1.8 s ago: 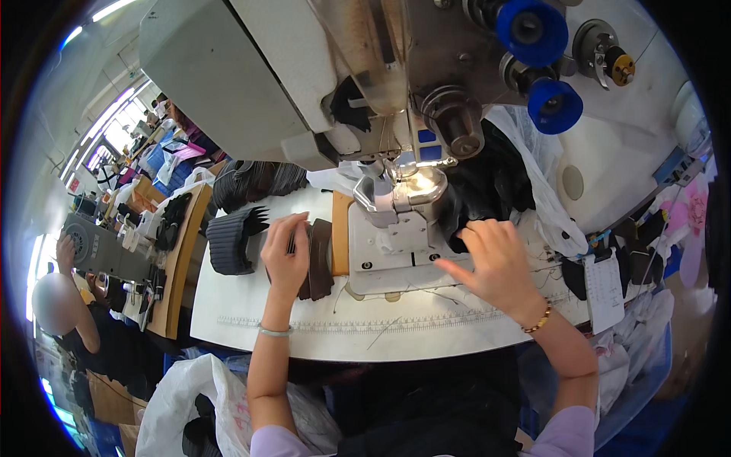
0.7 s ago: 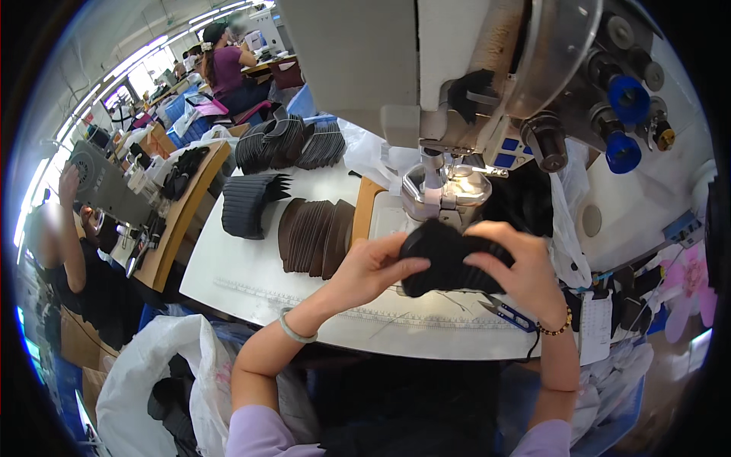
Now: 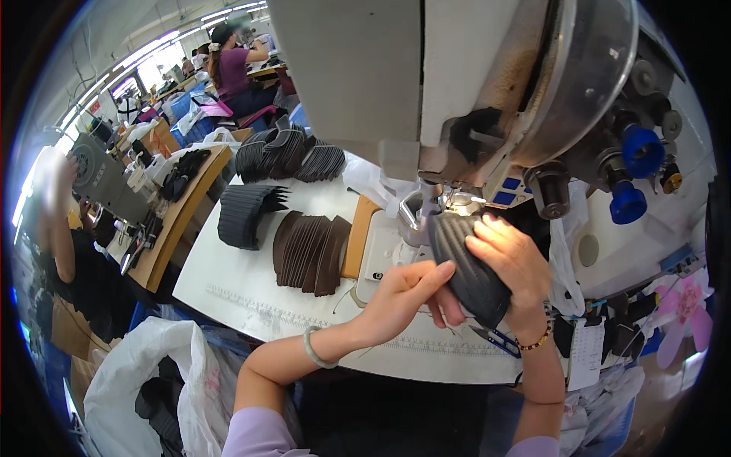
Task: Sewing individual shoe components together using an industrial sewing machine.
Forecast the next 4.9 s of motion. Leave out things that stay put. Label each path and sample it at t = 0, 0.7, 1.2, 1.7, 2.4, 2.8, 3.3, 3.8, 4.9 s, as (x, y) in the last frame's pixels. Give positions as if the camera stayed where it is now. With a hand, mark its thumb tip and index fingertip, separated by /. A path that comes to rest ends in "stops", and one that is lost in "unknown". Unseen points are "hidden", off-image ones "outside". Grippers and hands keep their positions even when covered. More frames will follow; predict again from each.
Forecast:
black ribbed shoe panel: (468, 265) (474, 276) (490, 278) (465, 264) (472, 267) stops
curved brown leather strip: (339, 251) (340, 234) (355, 249) (420, 271) (443, 279) (450, 277) stops
left hand: (445, 261)/(452, 299) (343, 253)/(328, 237) (366, 242)/(365, 211) (388, 253)/(424, 229) (411, 262)/(446, 244) (412, 253)/(446, 234) stops
right hand: (478, 267)/(477, 238) (480, 272)/(485, 246) (494, 270)/(497, 246) (475, 271)/(466, 251) (476, 271)/(467, 252) (469, 270)/(471, 245) (466, 266)/(477, 238) stops

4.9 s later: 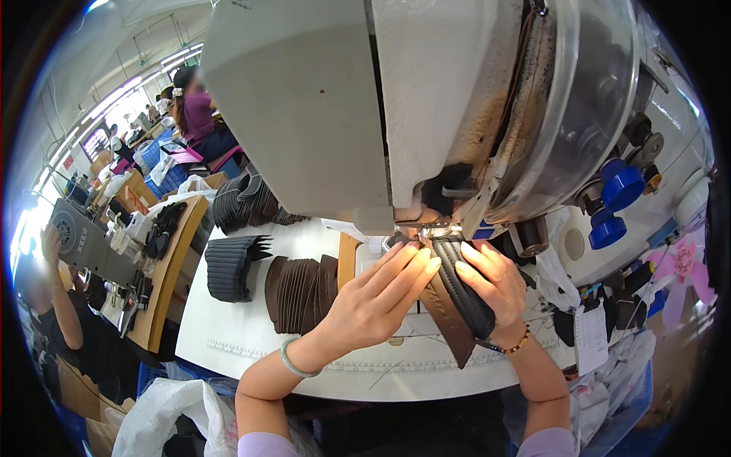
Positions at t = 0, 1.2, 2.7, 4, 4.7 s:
black ribbed shoe panel: (463, 286) (467, 284) (455, 275) (453, 270) (450, 264)
left hand: (401, 288)/(430, 260) (404, 285)/(434, 256) (405, 286)/(426, 265) (406, 300)/(432, 280) (404, 293)/(427, 268)
right hand: (455, 285)/(460, 265) (455, 285)/(459, 262) (457, 287)/(454, 275) (457, 293)/(451, 282) (457, 290)/(445, 273)

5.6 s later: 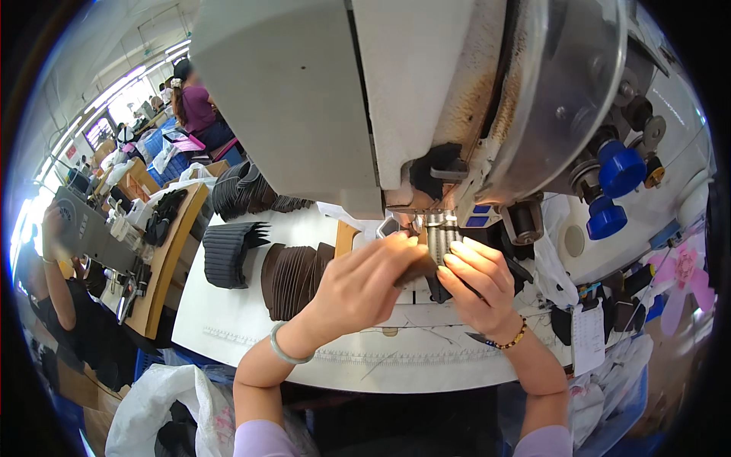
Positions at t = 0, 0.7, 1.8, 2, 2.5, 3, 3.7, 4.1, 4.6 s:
black ribbed shoe panel: (441, 247) (442, 245) (434, 243) (433, 242) (432, 240) (457, 254) (458, 246) (462, 245) (467, 236)
curved brown leather strip: (416, 263) (430, 282) (420, 249) (418, 247) (418, 243) (417, 246) (421, 235) (419, 236) hidden
left hand: (393, 278)/(415, 245) (396, 293)/(424, 263) (407, 285)/(426, 267) (417, 284)/(428, 266) (419, 282)/(426, 272) (423, 287)/(431, 278) (410, 270)/(427, 261) (408, 262)/(424, 250) (410, 256)/(420, 243)
right hand: (441, 277)/(441, 267) (445, 280)/(442, 272) (443, 267)/(439, 259) (444, 267)/(440, 258) (442, 264)/(438, 258) (448, 284)/(465, 233) (447, 271)/(465, 243) (442, 266)/(470, 237) (443, 255)/(464, 223)

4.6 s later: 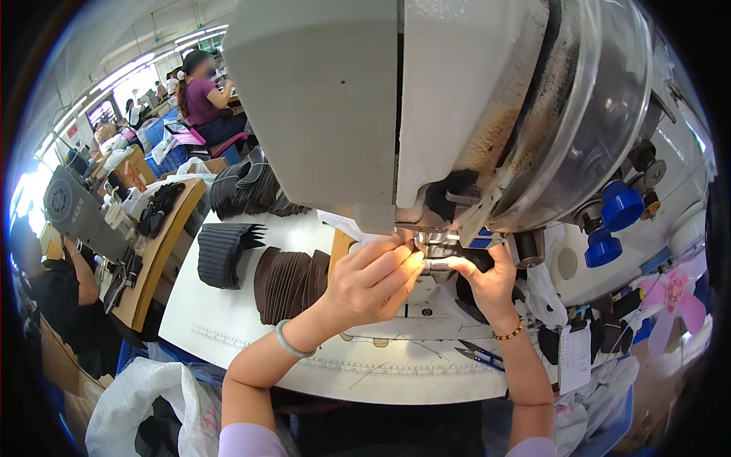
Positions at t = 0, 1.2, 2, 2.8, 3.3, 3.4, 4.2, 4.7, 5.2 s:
black ribbed shoe panel: (463, 254) (467, 257) (495, 307) (484, 289) (484, 289) (484, 289) hidden hidden hidden
black ribbed shoe panel: hidden hidden hidden (222, 253) (201, 263) (201, 265) (455, 319) (449, 295) (452, 299)
curved brown leather strip: hidden hidden hidden (318, 285) (318, 285) (318, 285) (318, 279) (393, 295) (419, 317)
left hand: (408, 270)/(419, 258) (414, 263)/(410, 255) (404, 308)/(390, 273) (214, 240)/(194, 232) (176, 256)/(173, 248) (180, 259)/(169, 251) (321, 268)/(307, 251) (372, 296)/(395, 249) (391, 299)/(421, 283)
right hand: (439, 270)/(462, 240) (451, 264)/(489, 232) (496, 320)/(505, 297) (418, 369)/(409, 348) (527, 317)/(538, 299) (522, 313)/(538, 293) (464, 327)/(468, 309) (447, 301)/(452, 277) (454, 299)/(452, 283)

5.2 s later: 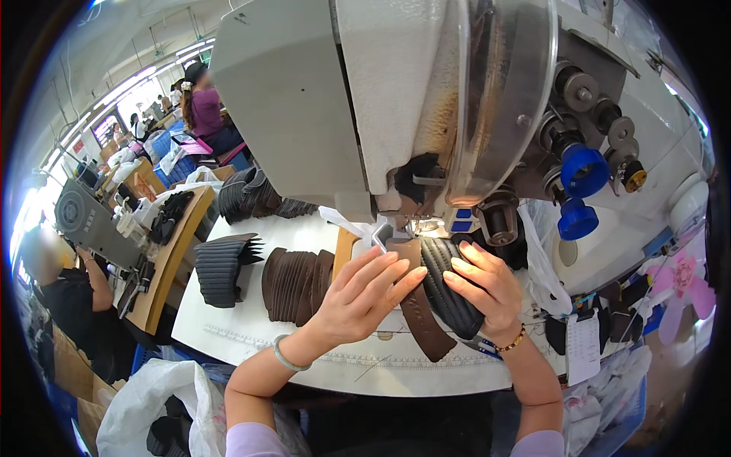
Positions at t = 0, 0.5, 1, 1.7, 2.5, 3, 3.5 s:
black ribbed shoe panel: (450, 288) (452, 288) (456, 282) (457, 280) (446, 268) stops
curved brown leather strip: (418, 306) (422, 309) (429, 305) (432, 302) (427, 304) (438, 307) (437, 300)
left hand: (391, 289)/(419, 273) (395, 295)/(419, 262) (391, 284)/(422, 257) (393, 278)/(418, 246) (393, 276)/(410, 256) (396, 290)/(414, 270) (405, 286)/(419, 265)

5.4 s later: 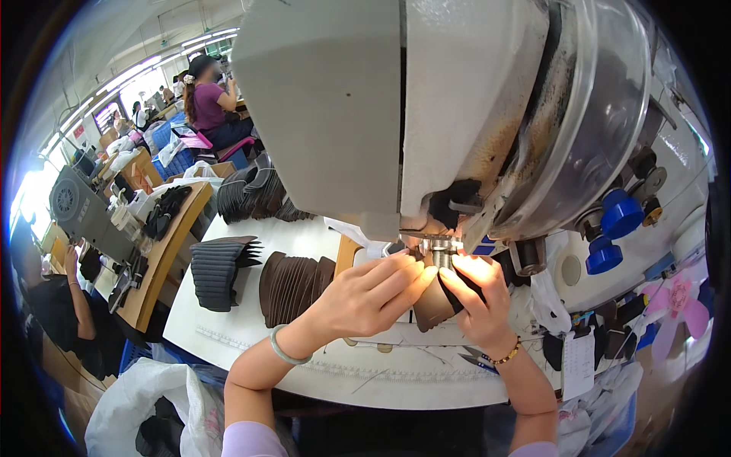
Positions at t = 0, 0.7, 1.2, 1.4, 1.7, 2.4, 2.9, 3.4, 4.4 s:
black ribbed shoe panel: (448, 274) (443, 274) (443, 270) (445, 269) (441, 265) (458, 271) (458, 271) (462, 266) (475, 260)
curved brown leather strip: (431, 302) (429, 295) (431, 295) (430, 288) (426, 268) (425, 263) (424, 265) (423, 260) hidden
left hand: (401, 291)/(425, 273) (393, 310)/(423, 288) (398, 300)/(425, 279) (398, 296)/(424, 277) (404, 295)/(426, 279) (416, 295)/(424, 288) (418, 295)/(424, 291) (408, 282)/(420, 273) (406, 267)/(411, 255)
right hand: (454, 287)/(442, 271) (451, 290)/(446, 282) (454, 285)/(442, 278) (452, 280)/(442, 273) (447, 287)/(441, 281) (443, 299)/(471, 258) (453, 297)/(471, 262) (443, 289)/(475, 258) (451, 265)/(472, 241)

